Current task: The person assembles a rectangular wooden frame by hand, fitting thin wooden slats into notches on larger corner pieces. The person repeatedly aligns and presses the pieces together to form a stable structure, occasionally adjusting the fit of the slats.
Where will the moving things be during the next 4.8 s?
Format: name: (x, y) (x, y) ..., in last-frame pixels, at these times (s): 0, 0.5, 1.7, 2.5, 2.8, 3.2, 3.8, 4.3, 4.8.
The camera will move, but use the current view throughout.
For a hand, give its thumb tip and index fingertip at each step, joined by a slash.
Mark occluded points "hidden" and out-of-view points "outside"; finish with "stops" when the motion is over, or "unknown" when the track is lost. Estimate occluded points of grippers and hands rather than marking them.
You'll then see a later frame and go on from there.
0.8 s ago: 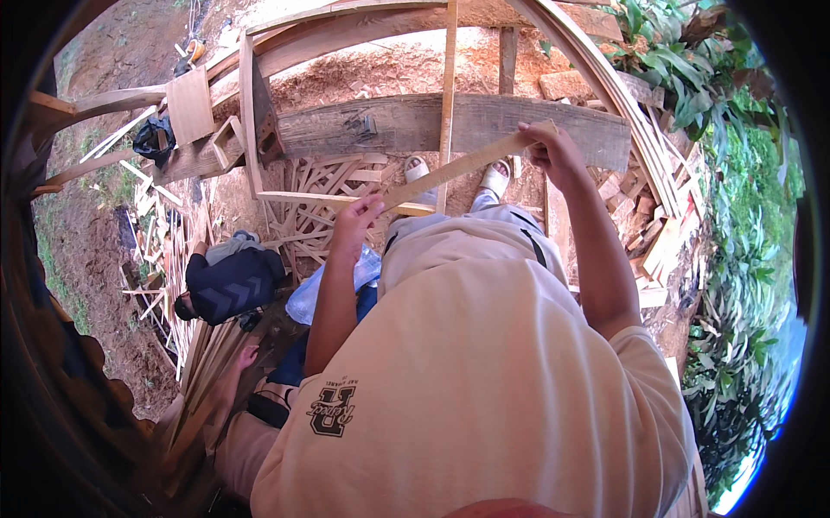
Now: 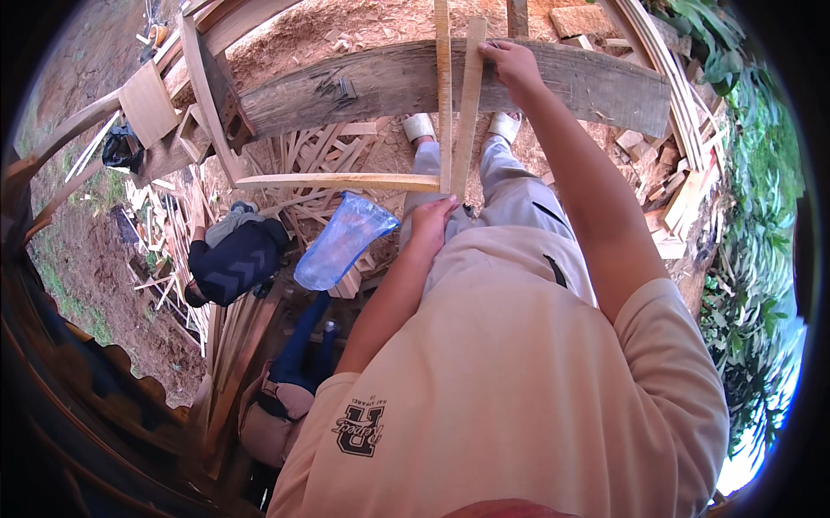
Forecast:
short flat wooden slat: (468, 110) (458, 103) (439, 98) (447, 104) (448, 105) (450, 104) (460, 102) (457, 101) (455, 109)
left hand: (453, 198)/(453, 198) (443, 195)/(448, 200) (430, 200)/(436, 204) (431, 200)/(439, 204) (431, 199)/(439, 204) (433, 199)/(441, 204) (439, 205)/(449, 203) (434, 192)/(443, 197) (432, 191)/(441, 200)
right hand: (478, 46)/(478, 48) (468, 44)/(467, 45) (452, 54)/(451, 53) (462, 52)/(455, 56) (463, 53)/(456, 58) (460, 54)/(458, 54) (468, 51)/(464, 53) (467, 51)/(462, 55) (465, 64)/(463, 68)

